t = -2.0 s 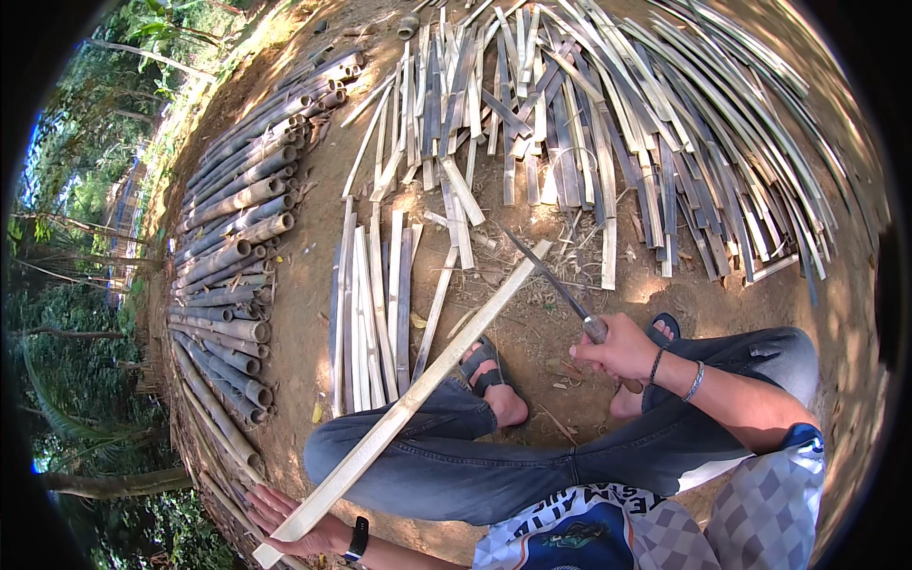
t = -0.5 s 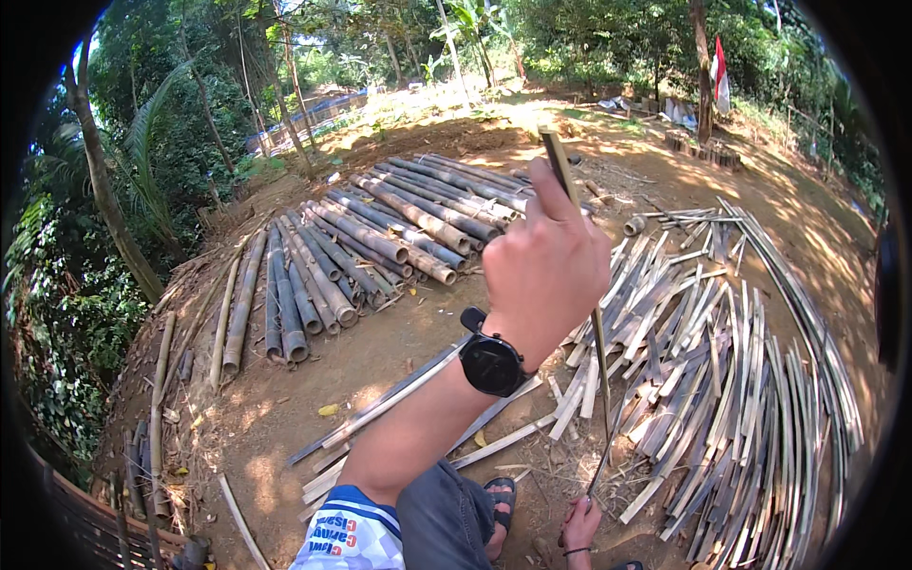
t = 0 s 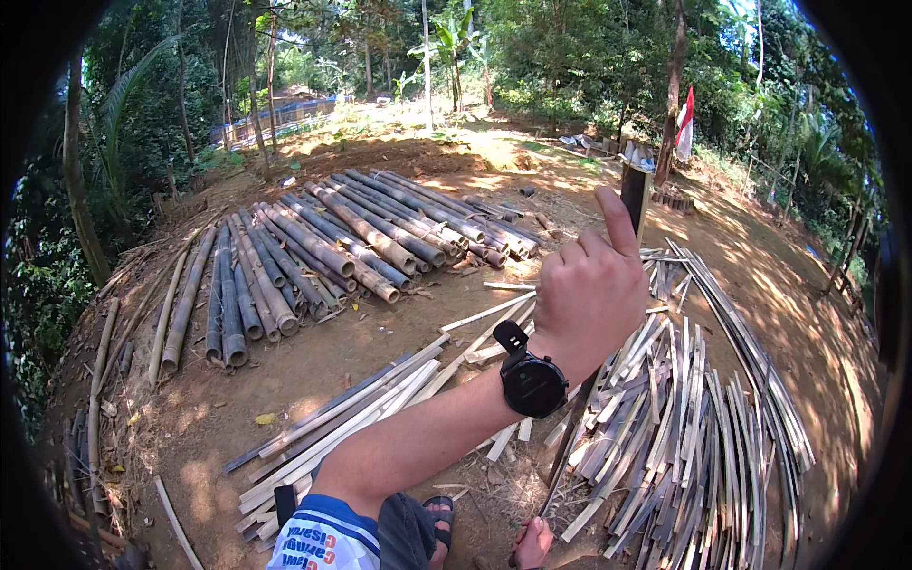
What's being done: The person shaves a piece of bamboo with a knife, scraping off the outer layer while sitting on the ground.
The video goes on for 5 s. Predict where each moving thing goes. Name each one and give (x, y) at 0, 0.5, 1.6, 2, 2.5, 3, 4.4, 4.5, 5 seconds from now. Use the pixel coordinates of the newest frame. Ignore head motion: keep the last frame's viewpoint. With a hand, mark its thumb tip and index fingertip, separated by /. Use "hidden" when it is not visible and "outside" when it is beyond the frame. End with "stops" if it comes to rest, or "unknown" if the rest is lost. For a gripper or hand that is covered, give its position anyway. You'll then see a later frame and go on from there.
long split bamboo strip: (581, 402) (575, 397) (434, 418) stops
long-bladed knife: (549, 500) (542, 501) (507, 481) (498, 481) (475, 456) (476, 457) (473, 457) (511, 473) (510, 477)
left hand: (618, 261)/(589, 186) (599, 263)/(566, 189) (273, 302)/(316, 286) (271, 298)/(311, 287) (262, 308)/(316, 295) (259, 315)/(316, 301) (257, 309)/(312, 297) (262, 308)/(319, 298) (264, 307)/(319, 295)
right hand: (537, 518)/(526, 526) (532, 520)/(520, 528) (496, 519)/(492, 528) (496, 518)/(493, 526) (481, 515)/(478, 519) (482, 515)/(478, 516) (483, 516)/(478, 520) (491, 515)/(485, 522) (493, 516)/(490, 521)

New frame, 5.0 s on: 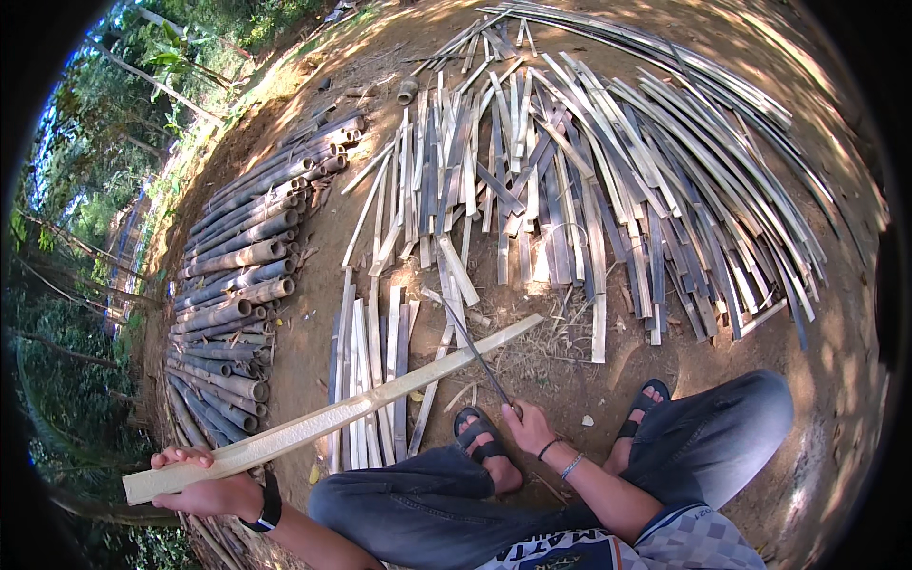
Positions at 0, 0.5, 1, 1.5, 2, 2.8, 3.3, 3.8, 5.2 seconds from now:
long-bladed knife: (482, 362) (483, 362) (485, 363) (465, 372) (472, 372) (486, 365) (491, 369) (509, 363) (524, 365)
left hand: (155, 500)/(160, 454) (154, 498)/(159, 451) (154, 499)/(158, 453) (152, 500)/(157, 453) (153, 498)/(157, 452) (153, 496)/(159, 451) (144, 508)/(148, 462) (141, 494)/(149, 448) (137, 491)/(145, 445)
right hand: (498, 414)/(506, 414) (504, 406)/(513, 414) (501, 414)/(510, 418) (501, 415)/(510, 417) (509, 411)/(518, 415) (517, 402)/(525, 410) (511, 408)/(522, 419) (517, 399)/(527, 411) (527, 399)/(534, 413)

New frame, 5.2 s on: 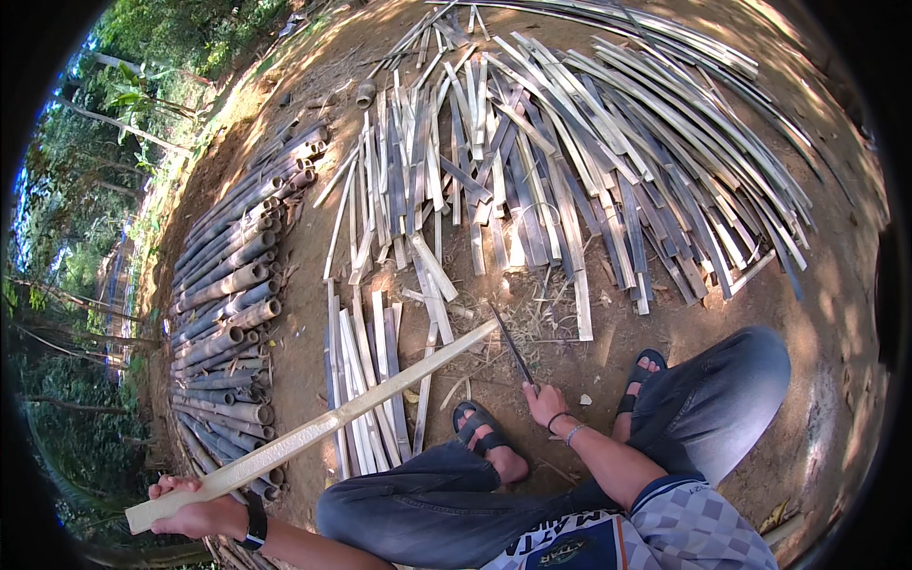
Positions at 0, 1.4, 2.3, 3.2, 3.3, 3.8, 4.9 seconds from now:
long split bamboo strip: (322, 426) (298, 516) (295, 524) (294, 534) (295, 533) (297, 528) (300, 423)
long-bladed knife: (514, 351) (522, 339) (522, 342) (523, 339) (523, 340) (523, 342) (491, 360)
right hand: (521, 384)/(532, 398) (535, 359)/(542, 383) (534, 361)/(541, 387) (536, 360)/(543, 385) (535, 360)/(543, 386) (535, 360)/(543, 385) (507, 391)/(521, 399)

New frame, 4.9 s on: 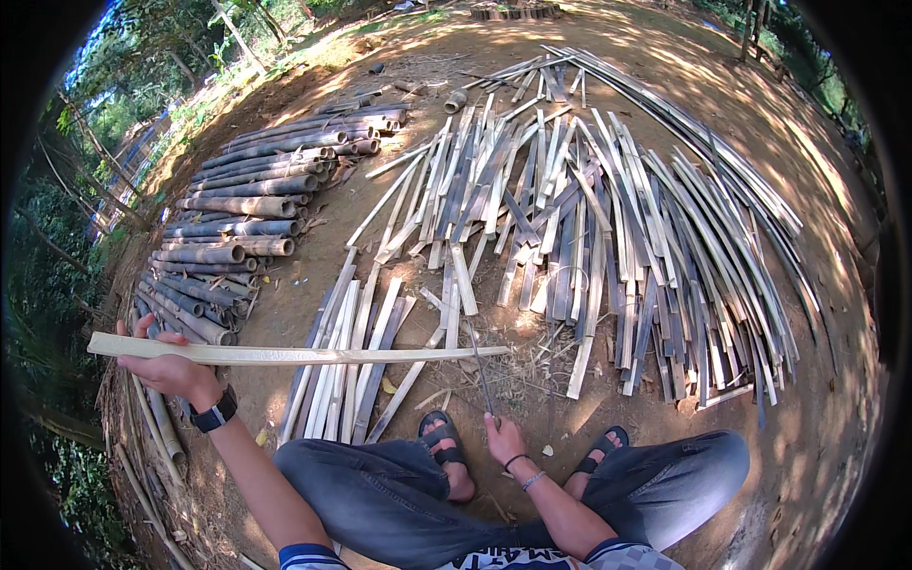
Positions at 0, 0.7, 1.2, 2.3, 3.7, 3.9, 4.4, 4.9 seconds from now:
long split bamboo strip: (306, 356) (316, 354) (317, 353) (315, 353) (322, 412) (327, 413) (328, 414) (332, 404)
long-bladed knife: (483, 382) (506, 385) (512, 389) (516, 387) (386, 383) (446, 365) (450, 364) (452, 360)
left hand: (119, 356)/(121, 321) (122, 356)/(136, 315) (118, 357)/(135, 313) (114, 357)/(131, 310) (122, 485)/(127, 423) (121, 486)/(129, 427) (119, 488)/(128, 431) (116, 477)/(123, 414)
right hand: (488, 415)/(494, 427) (502, 413)/(505, 432) (508, 413)/(506, 436) (508, 414)/(512, 431) (436, 448)/(440, 447) (454, 425)/(450, 435) (465, 422)/(464, 437) (465, 421)/(464, 431)

